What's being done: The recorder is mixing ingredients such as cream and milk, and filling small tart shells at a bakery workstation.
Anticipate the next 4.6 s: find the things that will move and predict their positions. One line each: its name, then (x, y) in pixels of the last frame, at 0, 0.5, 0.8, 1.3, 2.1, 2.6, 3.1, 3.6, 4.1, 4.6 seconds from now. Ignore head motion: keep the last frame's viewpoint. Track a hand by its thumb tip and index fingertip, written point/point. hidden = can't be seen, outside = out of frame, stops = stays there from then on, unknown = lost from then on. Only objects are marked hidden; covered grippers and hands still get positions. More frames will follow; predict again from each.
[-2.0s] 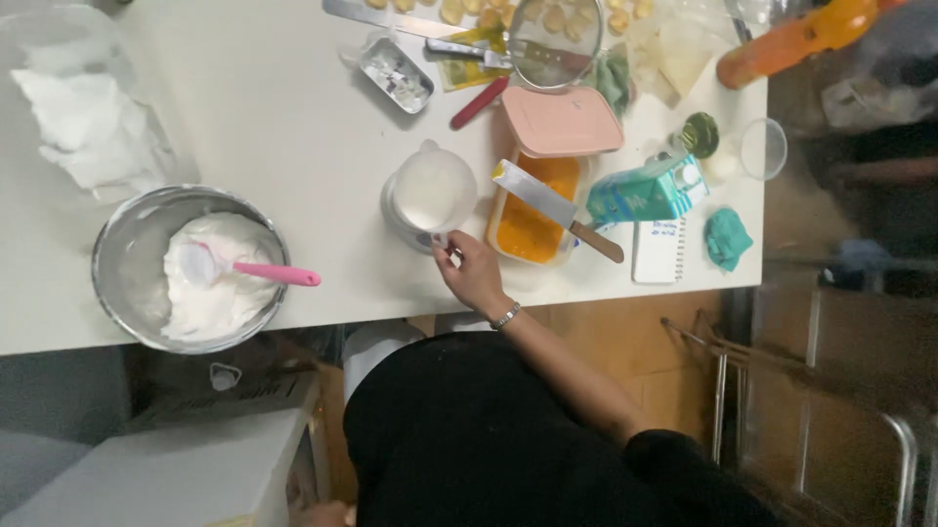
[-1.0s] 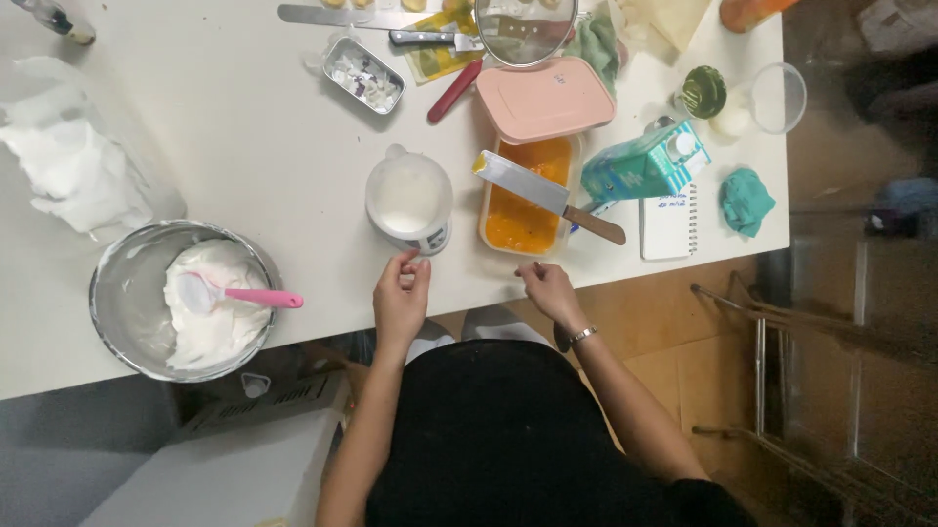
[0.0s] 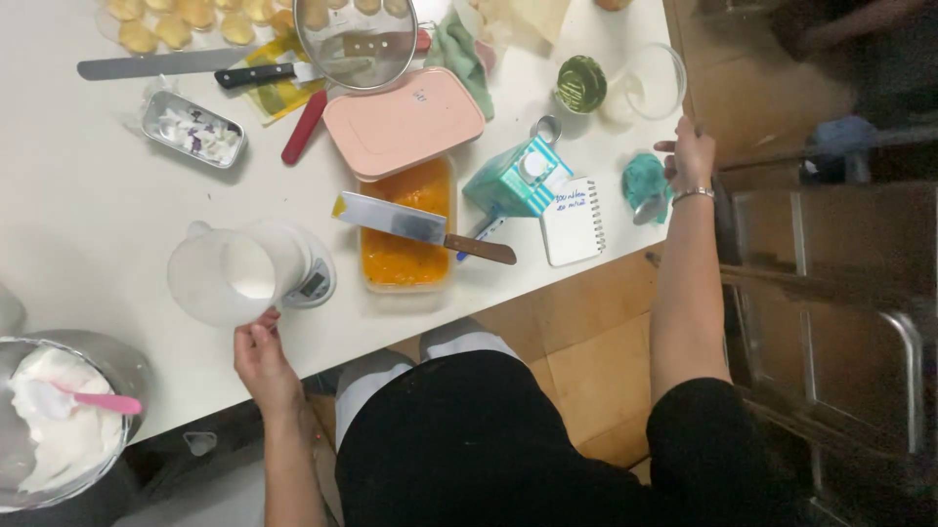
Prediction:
large clear measuring jug of milk: (232, 274) (102, 332) outside outside outside outside outside outside outside outside
small clear cup of pale mixture: (646, 83) (669, 36) (425, 98) outside (44, 232) outside stops
metal spoon: (661, 192) (697, 132) hidden hidden hidden hidden hidden hidden hidden hidden
left hand: (256, 326)/(268, 320) (127, 428)/(128, 414) outside outside outside outside outside outside outside outside
right hand: (679, 119)/(673, 130) (710, 59)/(701, 40) (532, 68)/(488, 29) (17, 252)/(9, 235) (125, 204)/(121, 184) (106, 237)/(92, 198) (167, 415)/(130, 356) (169, 426)/(153, 386) (172, 420)/(153, 409) (167, 412)/(166, 401)

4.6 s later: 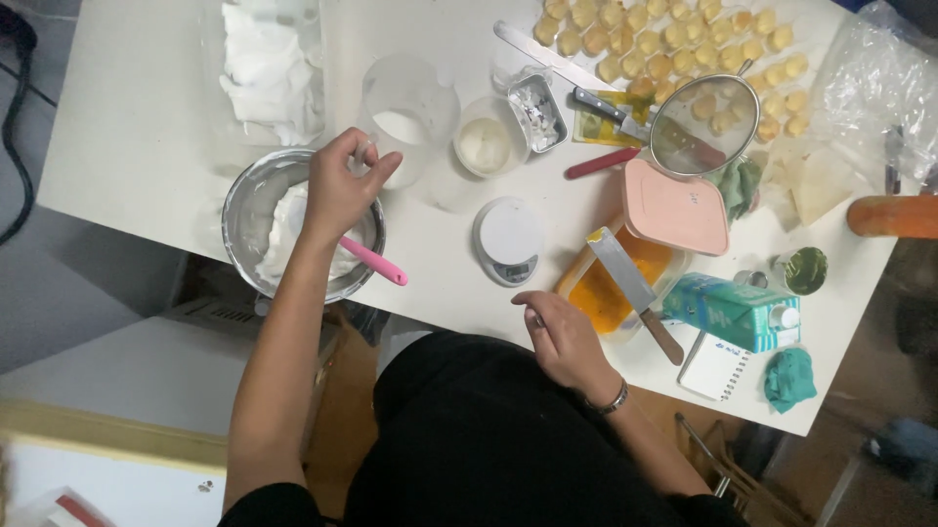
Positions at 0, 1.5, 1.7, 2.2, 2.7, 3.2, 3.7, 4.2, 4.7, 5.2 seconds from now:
large clear measuring jug of milk: (406, 111) (413, 131) (416, 131) (420, 133) (426, 125) (375, 105) (400, 151) (407, 163) (404, 172) (404, 172)
metal spoon: hidden hidden hidden hidden hidden hidden hidden (553, 317) (587, 212) (514, 143)
left hand: (397, 157)/(368, 166) (416, 172)/(380, 168) (417, 173)/(383, 166) (423, 173)/(395, 162) (417, 162)/(386, 153) (386, 154)/(404, 169) (417, 187)/(434, 188) (423, 201)/(436, 199) (432, 240)/(426, 235) (489, 208)/(457, 194)
right hand: (530, 312)/(519, 301) (522, 315)/(517, 308) (523, 316)/(519, 308) (524, 315)/(519, 310) (531, 321)/(523, 305) (543, 322)/(550, 304) (545, 326)/(542, 314) (556, 322)/(553, 313) (626, 233)/(618, 225) (533, 159)/(528, 151)

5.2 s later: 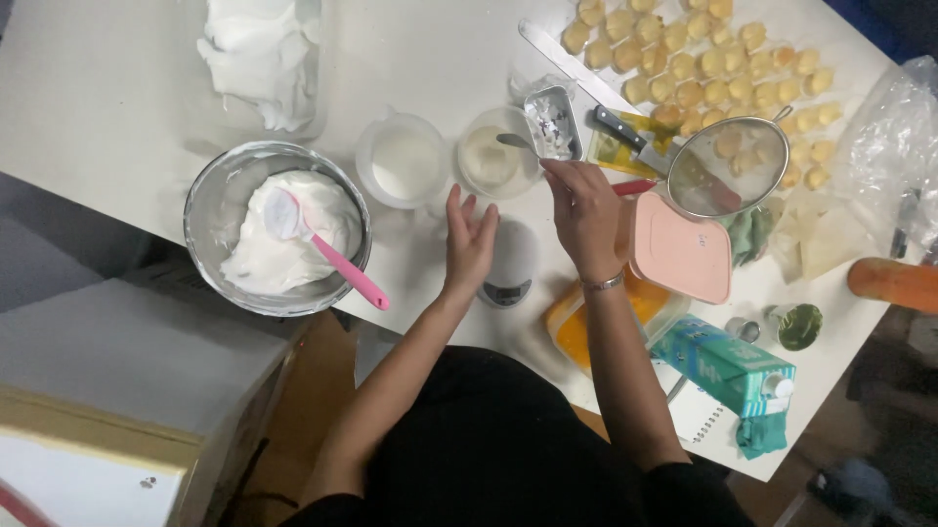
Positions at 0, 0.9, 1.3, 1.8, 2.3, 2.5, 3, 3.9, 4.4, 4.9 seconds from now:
small clear cup of pale mixture: (497, 152) (495, 158) (497, 161) (508, 169) (509, 169) (517, 179) (519, 181) (526, 178) (528, 174) (537, 176)
metal spoon: (533, 151) (520, 180) (521, 172) (507, 180) (524, 168) (541, 178) (545, 195) (553, 191) (535, 194) (553, 196)
left hand: (491, 210)/(459, 188) (495, 206)/(457, 177) (495, 206)/(459, 175) (495, 213)/(468, 173) (500, 216)/(467, 180) (509, 221)/(478, 186) (507, 223)/(479, 182) (510, 217)/(484, 172) (512, 218)/(482, 175) (544, 227)/(487, 148)
right hand: (550, 173)/(547, 163) (548, 182)/(539, 179) (540, 193)/(536, 180) (525, 215)/(509, 198) (550, 210)/(527, 187) (545, 207)/(540, 194) (584, 184)/(568, 191) (560, 222)/(552, 210) (551, 227)/(538, 213) (571, 224)/(565, 210)

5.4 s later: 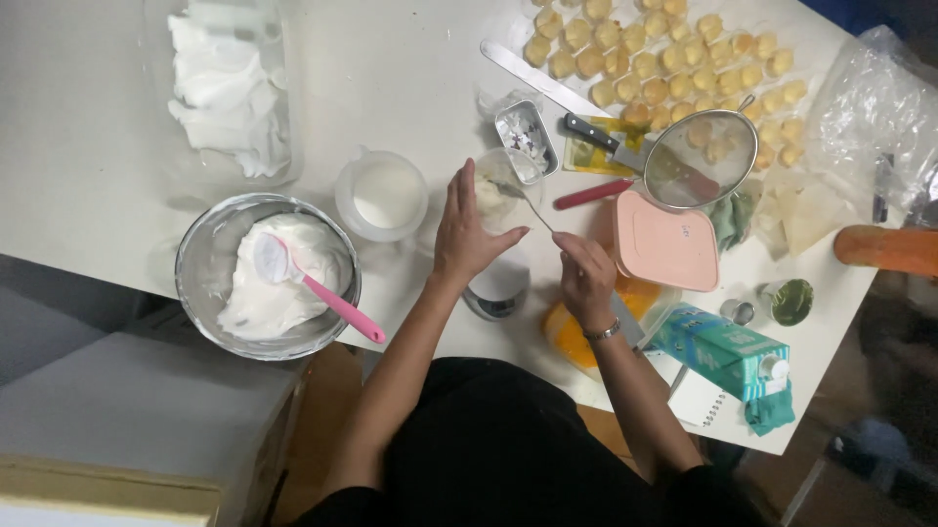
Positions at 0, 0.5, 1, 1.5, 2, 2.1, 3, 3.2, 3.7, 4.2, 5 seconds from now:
metal spoon: (533, 211) (541, 212) (574, 212) (481, 233) (462, 228) (465, 238) (475, 241) (470, 242) (468, 242) (507, 222) (520, 247)
right hand: (561, 247)/(554, 234) (573, 237)/(565, 224) (637, 200)/(618, 199) (569, 220)/(559, 210) (556, 211)/(546, 205) (546, 219)/(537, 210) (561, 213)/(551, 203) (555, 215)/(547, 208) (569, 214)/(560, 207) (602, 195)/(592, 191) (628, 196)/(621, 192)

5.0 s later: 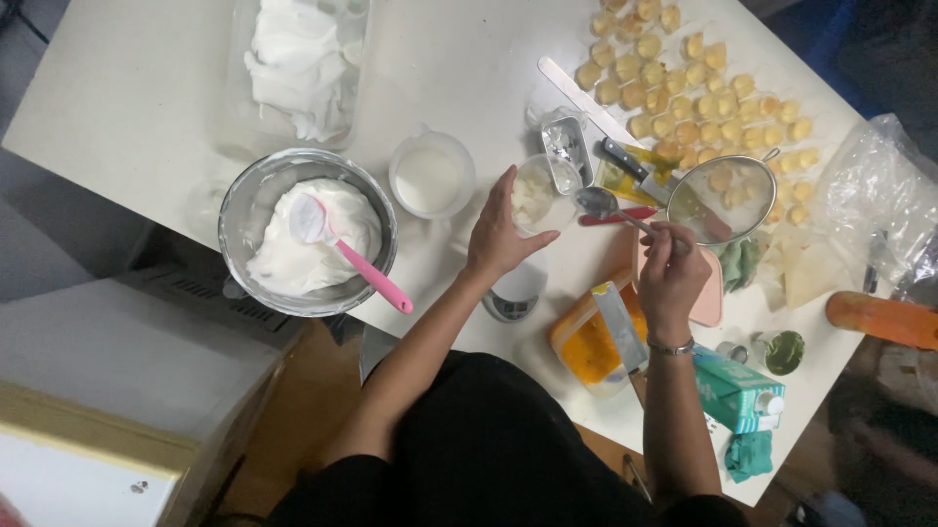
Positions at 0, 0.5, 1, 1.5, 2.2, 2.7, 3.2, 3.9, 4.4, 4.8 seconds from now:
large clear measuring jug of milk: (432, 174) (432, 174) (432, 174) (432, 174) (432, 174) (432, 174) (432, 174) (432, 174) (405, 166) (479, 200)
small clear cup of pale mixture: (542, 195) (547, 196) (549, 195) (548, 197) (428, 135) stops
metal spoon: (624, 217) (605, 231) (633, 227) (616, 226) (592, 217) (468, 119) stops
steel mixing bowl of cream: (306, 231) (306, 231) (306, 231) (306, 231) (306, 231) (306, 231) (306, 231) (277, 222) (256, 257) (281, 260)
white digital kitchen scale: (514, 288) (514, 288) (514, 288) (514, 288) (514, 288) (514, 288) (514, 288) (452, 278) (417, 288) (417, 288)
left hand: (555, 234)/(510, 166) (558, 238)/(511, 166) (557, 237)/(509, 165) (555, 236)/(509, 167) (517, 285)/(495, 237) (324, 332)/(335, 335) (237, 315)/(246, 306) (237, 293)/(244, 288) (210, 323)/(218, 320) (227, 325)/(237, 317)
right hand: (664, 229)/(657, 225) (645, 256)/(636, 246) (663, 260)/(656, 251) (644, 267)/(637, 255) (622, 235)/(618, 226) (580, 250)/(599, 245) (499, 233)/(515, 207) (441, 283)/(485, 233) (403, 220)/(413, 210) (498, 253)/(494, 248)

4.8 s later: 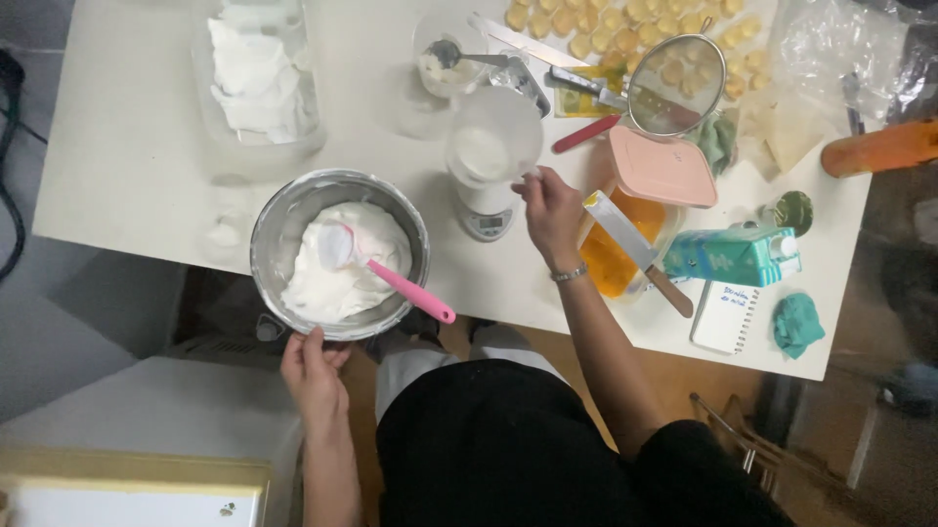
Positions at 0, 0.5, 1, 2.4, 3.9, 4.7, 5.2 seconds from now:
large clear measuring jug of milk: (491, 139) (541, 144) (506, 148) stops
steel mixing bowl of cream: (339, 255) (367, 212) (370, 209) (385, 197) (367, 187) stops
pink-handled spatula: (383, 272) (383, 272) (383, 272) (383, 272) (408, 193) (417, 178) (425, 176)
clear rectangular tub of whipped cream: (258, 76) (258, 76) (258, 76) (258, 76) (243, 83) (217, 104) (168, 154)
left hand: (314, 328)/(318, 320) (339, 289)/(344, 281) (349, 287)/(356, 288) (398, 267)/(405, 273) (246, 145)/(263, 156) (218, 169)/(220, 168) (152, 256)/(137, 245)
right hand: (527, 174)/(522, 173) (557, 184)/(555, 182) (523, 184)/(522, 184) (426, 258)/(439, 266) (438, 195)/(441, 179) (455, 187)/(459, 179) (478, 197)/(487, 190)

